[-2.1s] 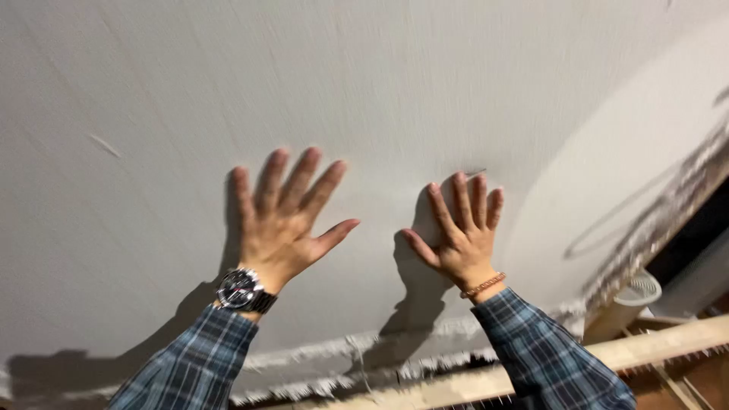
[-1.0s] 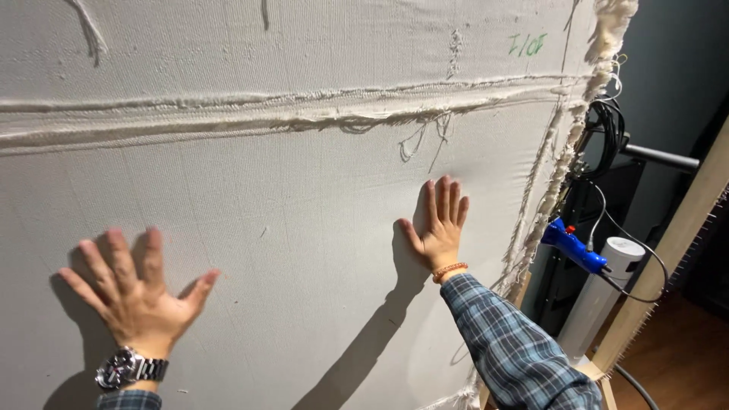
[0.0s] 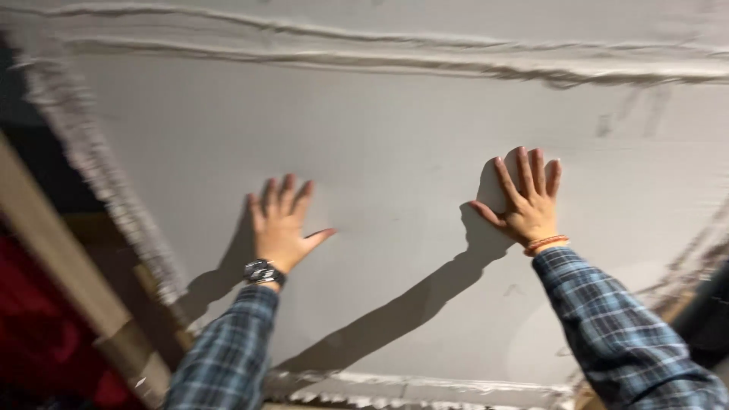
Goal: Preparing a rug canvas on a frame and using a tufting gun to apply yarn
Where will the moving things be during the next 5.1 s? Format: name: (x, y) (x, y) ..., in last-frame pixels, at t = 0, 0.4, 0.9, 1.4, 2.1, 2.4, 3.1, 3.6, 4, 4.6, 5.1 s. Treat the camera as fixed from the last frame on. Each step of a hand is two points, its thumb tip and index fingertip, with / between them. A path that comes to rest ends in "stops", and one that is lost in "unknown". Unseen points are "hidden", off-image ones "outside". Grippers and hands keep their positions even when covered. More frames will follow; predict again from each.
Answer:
white tufting cloth: (399, 194) (399, 194) (367, 201) (372, 209) (370, 241) (368, 252) (385, 243) stops
left hand: (333, 235)/(311, 184) (224, 236)/(195, 198) (117, 236)/(117, 228) (134, 246)/(133, 240) (154, 263)/(139, 251) (152, 263)/(139, 252) (200, 274)/(186, 246) (201, 353)/(194, 330) (225, 379)/(224, 362) (390, 357)/(383, 329) (437, 325)/(422, 291)
right hand: (474, 203)/(494, 159) (327, 233)/(311, 200) (301, 237)/(296, 196) (295, 253)/(280, 230) (313, 298)/(298, 284) (320, 325)/(320, 313) (332, 304)/(338, 299) (327, 335)/(331, 306) (352, 351)/(359, 323) (477, 363)/(486, 336) (558, 321)/(590, 321)

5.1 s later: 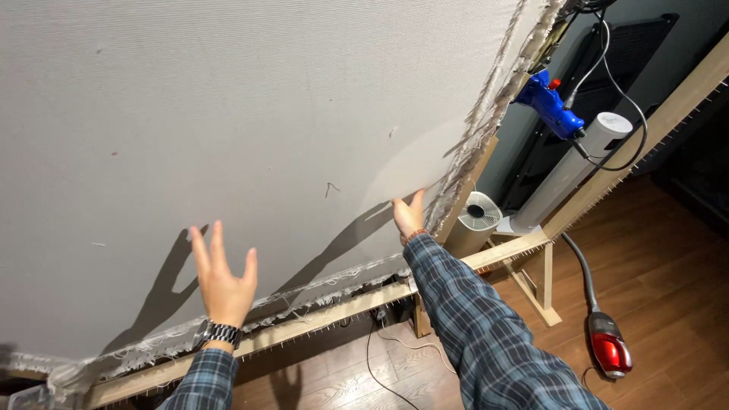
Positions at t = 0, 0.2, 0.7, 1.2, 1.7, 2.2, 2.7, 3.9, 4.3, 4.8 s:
white tufting cloth: (239, 148) (239, 148) (239, 148) (239, 148) (239, 148) (239, 148) (239, 148) (239, 148) (239, 148) outside
left hand: (251, 252)/(217, 222) (230, 242)/(172, 230) (171, 223)/(142, 230) (160, 182)/(45, 182) (166, 148)/(9, 88) (137, 144)/outside outside outside unknown
right hand: (392, 200)/(422, 190) (386, 195)/(421, 184) (407, 161)/(442, 140) (381, 53)/outside (358, 14)/outside (303, 37)/outside (244, 18)/outside outside outside unknown

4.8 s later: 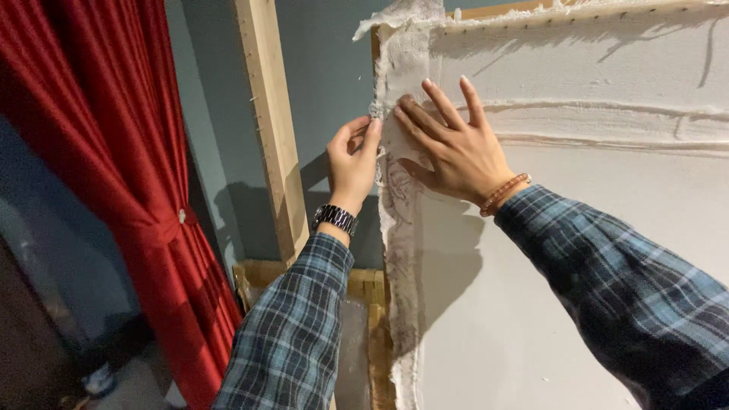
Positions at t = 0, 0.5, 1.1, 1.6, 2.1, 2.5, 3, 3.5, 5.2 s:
white tufting cloth: (535, 251) (501, 243) (499, 226) (495, 217) (493, 197) (492, 202) (482, 201) (487, 206) (485, 210)
left hand: (382, 122)/(372, 119) (380, 95)/(379, 105) (381, 82)/(382, 88) (388, 59)/(392, 67) (385, 80)/(390, 78) (390, 88)/(392, 91) (382, 86)/(379, 109) (393, 88)/(395, 90) (390, 91)/(393, 102)
right hand: (406, 162)/(392, 113) (390, 158)/(385, 101) (389, 145)/(392, 78) (391, 105)/(395, 46) (407, 100)/(383, 44) (393, 74)/(385, 79) (400, 83)/(391, 82) (394, 85)/(383, 84) (380, 50)/(381, 46)

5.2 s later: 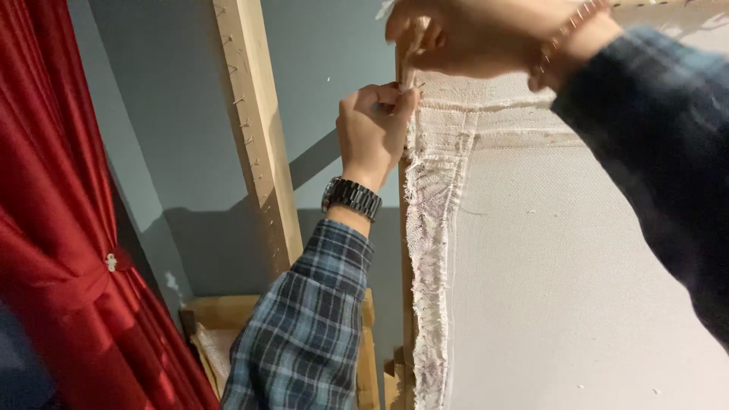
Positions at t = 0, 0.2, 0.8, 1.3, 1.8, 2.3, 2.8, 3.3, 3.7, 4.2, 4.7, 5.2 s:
white tufting cloth: (552, 228) (551, 224) (559, 233) (551, 230) (553, 235) (561, 241) (555, 240) (552, 243) (547, 232) (545, 241) (556, 258) (656, 248)
left hand: (412, 90)/(412, 104) (406, 95)/(408, 106) (413, 115)/(414, 129) (408, 117)/(409, 123) (422, 127)/(409, 150) (414, 131)/(402, 145) (414, 124)/(416, 124) (412, 124)/(412, 119) (407, 127)/(403, 137) (406, 123)/(402, 132) (408, 109)/(403, 124) (410, 125)/(404, 133)
right hand: (406, 36)/(403, 31) (430, 84)/(426, 86) (423, 108)/(422, 109) (427, 115)/(420, 111) (430, 117)/(422, 111) (428, 113)/(423, 109) (428, 112)/(422, 108) (433, 113)/(427, 110) (430, 128)/(425, 122) (429, 126)/(420, 113) (462, 150)/(465, 105) (506, 205)/(545, 155)

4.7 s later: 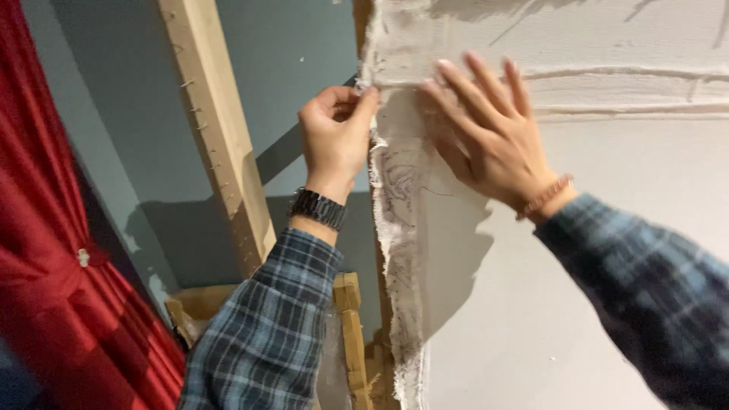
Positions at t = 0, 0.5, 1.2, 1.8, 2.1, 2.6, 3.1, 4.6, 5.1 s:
white tufting cloth: (524, 239) (620, 226) (593, 213) (587, 213) (585, 217) (591, 202) (584, 198) (559, 188) (571, 188)
left hand: (373, 90)/(370, 105) (375, 106)/(371, 115) (392, 136)/(383, 144) (394, 127)/(375, 162) (388, 132)/(386, 147) (393, 132)/(391, 144) (384, 133)/(379, 147) (389, 121)/(384, 129) (382, 119)/(380, 127)
right hand: (430, 132)/(430, 83) (479, 187)/(516, 134) (408, 168)/(400, 122) (402, 167)/(401, 136) (404, 166)/(396, 127) (403, 170)/(400, 128) (411, 172)/(400, 125) (396, 172)/(394, 123) (408, 176)/(400, 120)

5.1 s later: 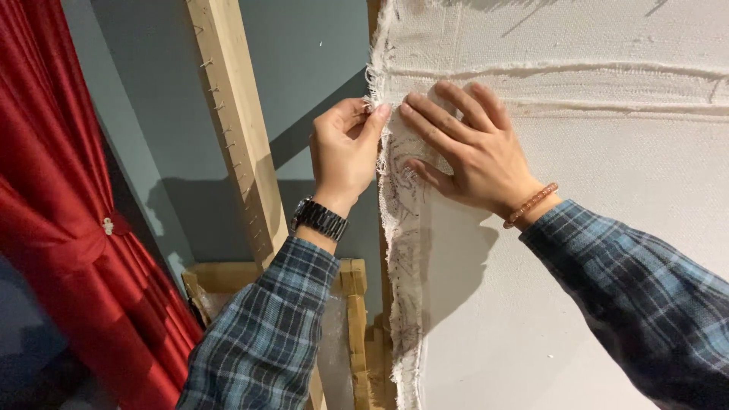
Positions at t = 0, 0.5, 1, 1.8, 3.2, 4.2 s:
white tufting cloth: (569, 182) (561, 181) (548, 162) (512, 216) (577, 185) (567, 189)
left hand: (387, 105)/(384, 113) (384, 103)/(378, 115) (379, 104)/(374, 118) (379, 106)/(368, 119) (391, 132)/(381, 131) (390, 146)/(386, 149)
right hand: (410, 163)/(404, 107) (404, 162)/(400, 106) (396, 151)/(395, 93) (401, 149)/(389, 93) (417, 179)/(425, 112) (421, 179)/(397, 150)

